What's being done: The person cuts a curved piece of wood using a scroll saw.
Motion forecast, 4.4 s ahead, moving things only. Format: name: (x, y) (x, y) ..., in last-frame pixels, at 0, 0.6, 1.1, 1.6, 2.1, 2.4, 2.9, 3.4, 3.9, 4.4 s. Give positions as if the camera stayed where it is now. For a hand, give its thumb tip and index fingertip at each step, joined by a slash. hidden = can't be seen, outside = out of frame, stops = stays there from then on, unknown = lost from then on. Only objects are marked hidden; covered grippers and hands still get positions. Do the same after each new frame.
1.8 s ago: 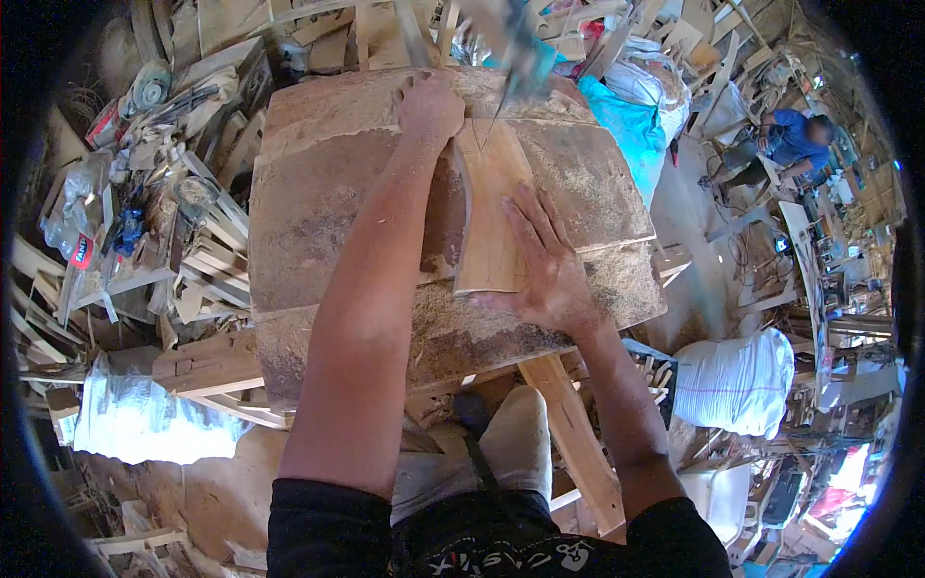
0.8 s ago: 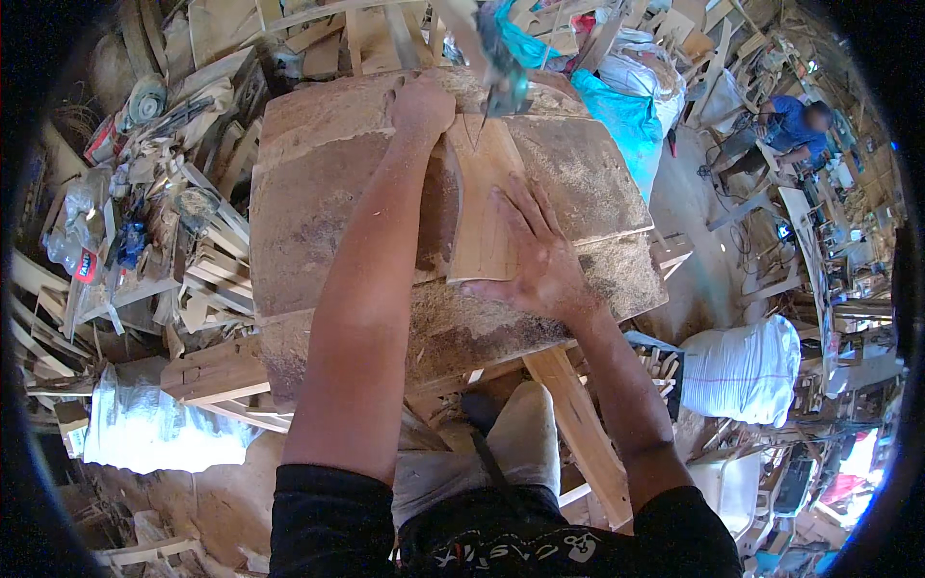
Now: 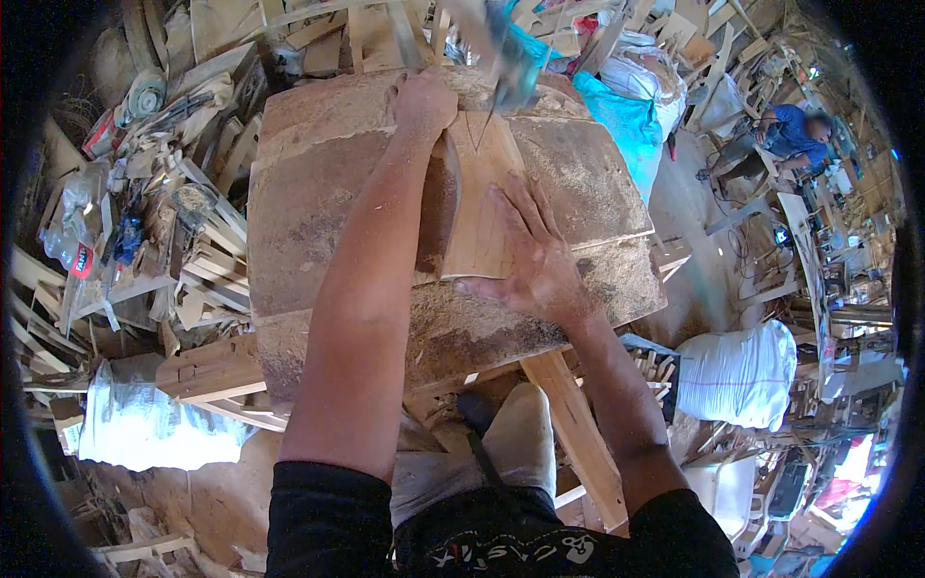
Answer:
curved wooden workpiece: (481, 197) (485, 196) (486, 195) (475, 191) (479, 182) (476, 181) (472, 178) (477, 171) (480, 165) (467, 177)
left hand: (440, 95)/(433, 80) (450, 92)/(436, 79) (455, 91)/(447, 79) (450, 88)/(449, 78) (465, 88)/(465, 74) (464, 91)/(465, 78) (459, 86)/(460, 74) (470, 84)/(470, 71) (479, 82)/(471, 77) (485, 91)/(477, 93)
right hand: (467, 286)/(498, 188) (462, 285)/(513, 184) (455, 283)/(510, 181) (441, 274)/(504, 178) (438, 261)/(506, 176) (431, 256)/(499, 178) (428, 249)/(492, 174) (431, 244)/(492, 170) (432, 238)/(497, 173) (468, 209)/(516, 179)

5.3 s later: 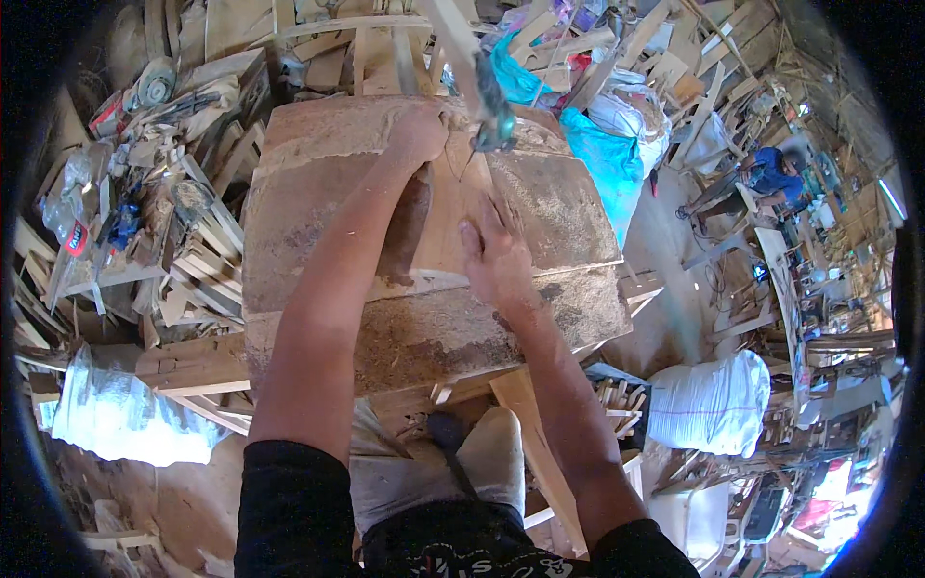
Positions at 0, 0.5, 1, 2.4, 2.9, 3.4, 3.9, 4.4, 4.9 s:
left hand: (445, 118)/(437, 117) (432, 124)/(435, 114) (435, 123)/(437, 112) (432, 113)/(429, 111) (431, 111)/(427, 107) (430, 108)/(431, 102) (439, 108)/(433, 103) (464, 129)/(458, 127) (441, 133)/(434, 128)
right hand: (467, 227)/(486, 194) (485, 224)/(492, 192) (489, 217)/(493, 185) (487, 207)/(488, 178) (487, 205)/(487, 177) (485, 201)/(484, 176) (481, 202)/(489, 176) (481, 191)/(491, 173) (487, 184)/(487, 163)

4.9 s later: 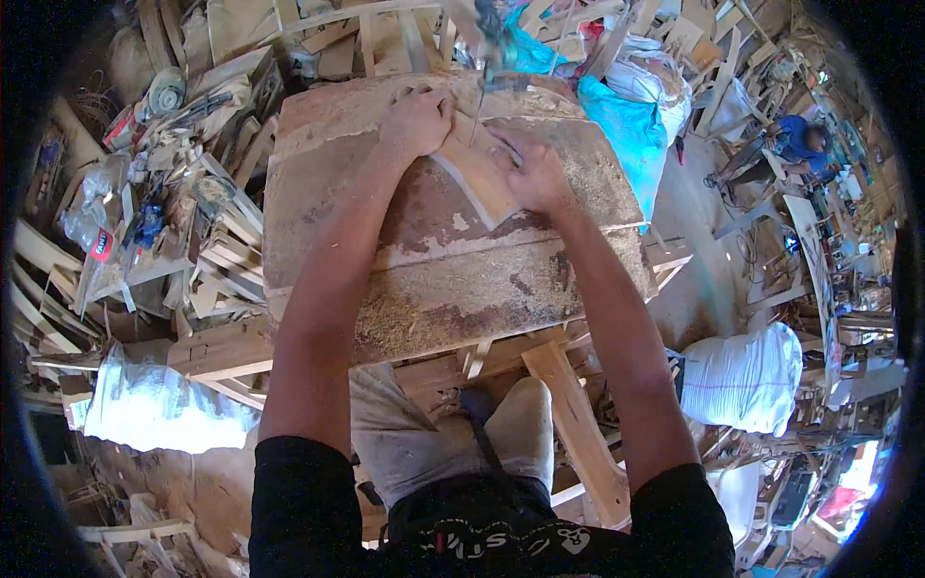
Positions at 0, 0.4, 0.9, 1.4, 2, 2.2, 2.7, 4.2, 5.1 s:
curved wooden workpiece: (474, 160) (476, 157) (478, 154) (477, 153) (475, 149) (472, 148) (475, 147) (469, 140) (473, 136)
left hand: (446, 105)/(440, 102) (438, 106)/(424, 105) (441, 103)/(426, 105) (443, 97)/(428, 95) (448, 92)/(438, 93) (446, 90)/(440, 86) (450, 88)/(444, 87) (455, 82)/(453, 80) (466, 81)/(462, 76)

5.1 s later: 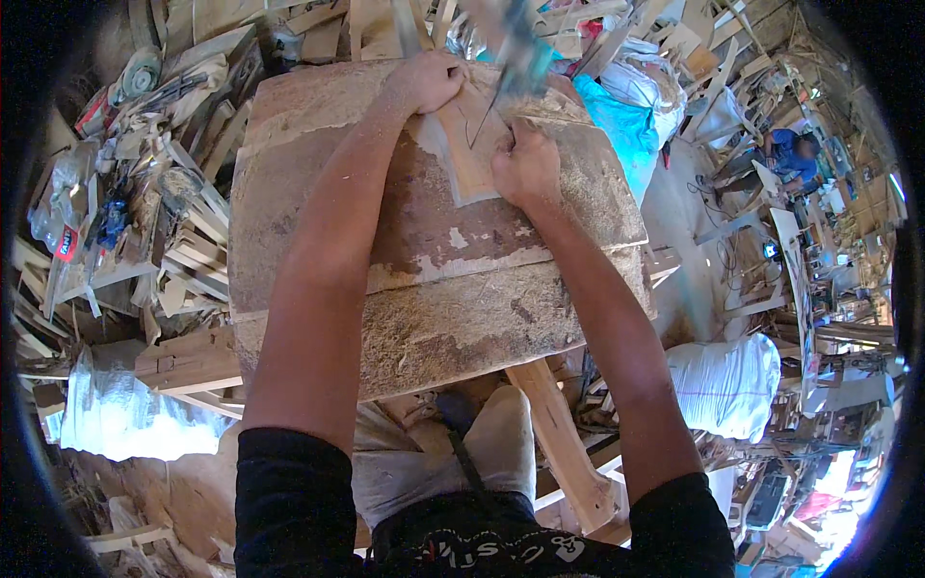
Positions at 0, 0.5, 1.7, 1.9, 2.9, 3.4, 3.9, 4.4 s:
curved wooden workpiece: (468, 134) (468, 132) (465, 128) (465, 127) (466, 123) (463, 120) (458, 109) (463, 107)
left hand: (465, 73)/(459, 67) (461, 68)/(458, 69) (463, 67)/(462, 66) (463, 66)/(461, 66) (460, 66)/(455, 64) (453, 63)/(456, 55) (443, 93)/(422, 68) (445, 85)/(429, 67)
right hand: (500, 151)/(508, 132) (506, 141)/(506, 121) (503, 143)/(508, 134) (504, 137)/(503, 120) (502, 128)/(506, 118) (492, 130)/(502, 116) (493, 129)/(496, 116) (481, 119)/(495, 124)

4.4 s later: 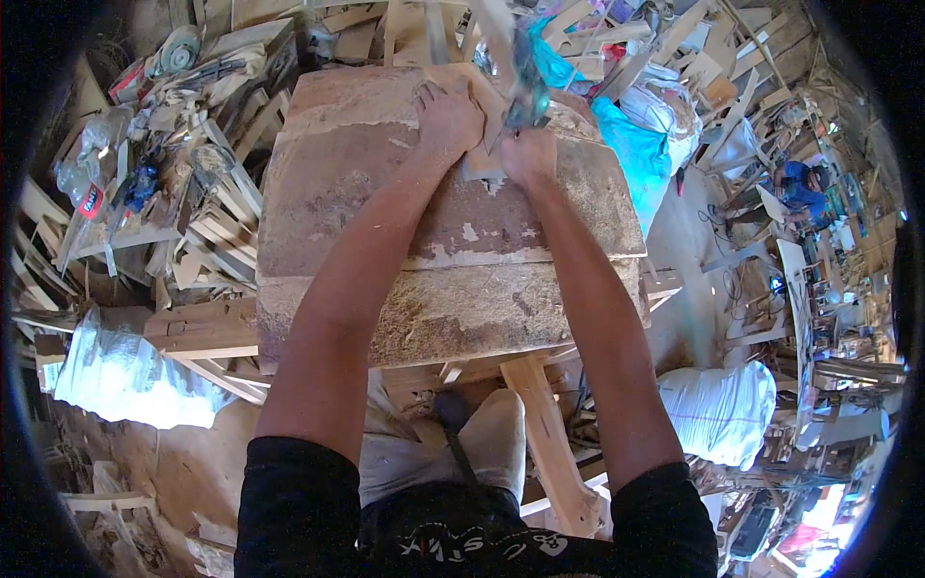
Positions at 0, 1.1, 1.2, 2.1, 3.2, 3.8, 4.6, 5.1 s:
curved wooden workpiece: (486, 118) (457, 103) (459, 111) (479, 121) (442, 100) (422, 88) (397, 203) (402, 232)
second curved wood piece: hidden hidden hidden hidden (527, 153) (592, 203) (618, 235) (618, 235)
left hand: (470, 97)/(457, 79) (441, 101)/(431, 106) (465, 103)/(456, 105) (475, 87)/(456, 87) (447, 99)/(455, 87) (414, 115)/(411, 89) (336, 262)/(327, 219) (353, 257)/(350, 223)
right hand: (500, 130)/(513, 136) (469, 117)/(484, 128) (491, 132)/(502, 140) (497, 121)/(509, 119) (551, 175)/(545, 153) (576, 257)/(611, 228) (651, 363)/(645, 353) (502, 356)/(500, 343)

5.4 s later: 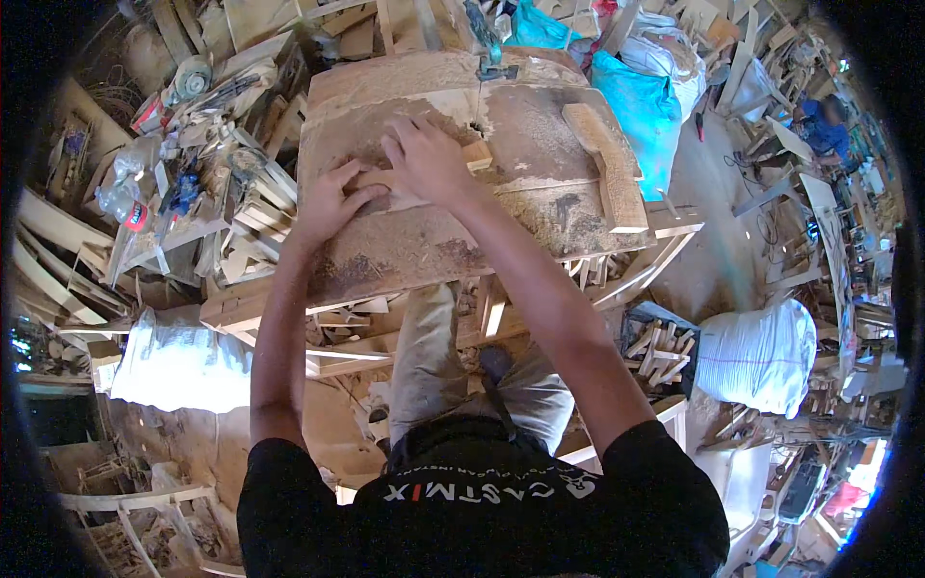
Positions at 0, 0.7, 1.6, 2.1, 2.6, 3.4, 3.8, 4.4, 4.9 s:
curved wooden workpiece: (419, 169) (416, 147) (414, 140) (413, 135) stops
left hand: (379, 192)/(370, 170) (376, 158)/(369, 137) (381, 148)/(374, 129) (380, 144)/(375, 127) (380, 143)/(374, 125) (379, 141)/(372, 120) (381, 141)/(374, 123) (380, 138)/(371, 124) (380, 136)/(375, 116)
right hand: (388, 140)/(393, 124) (393, 125)/(396, 104) (393, 119)/(400, 96) (393, 116)/(401, 89) (393, 115)/(402, 93) (392, 116)/(399, 88) stops

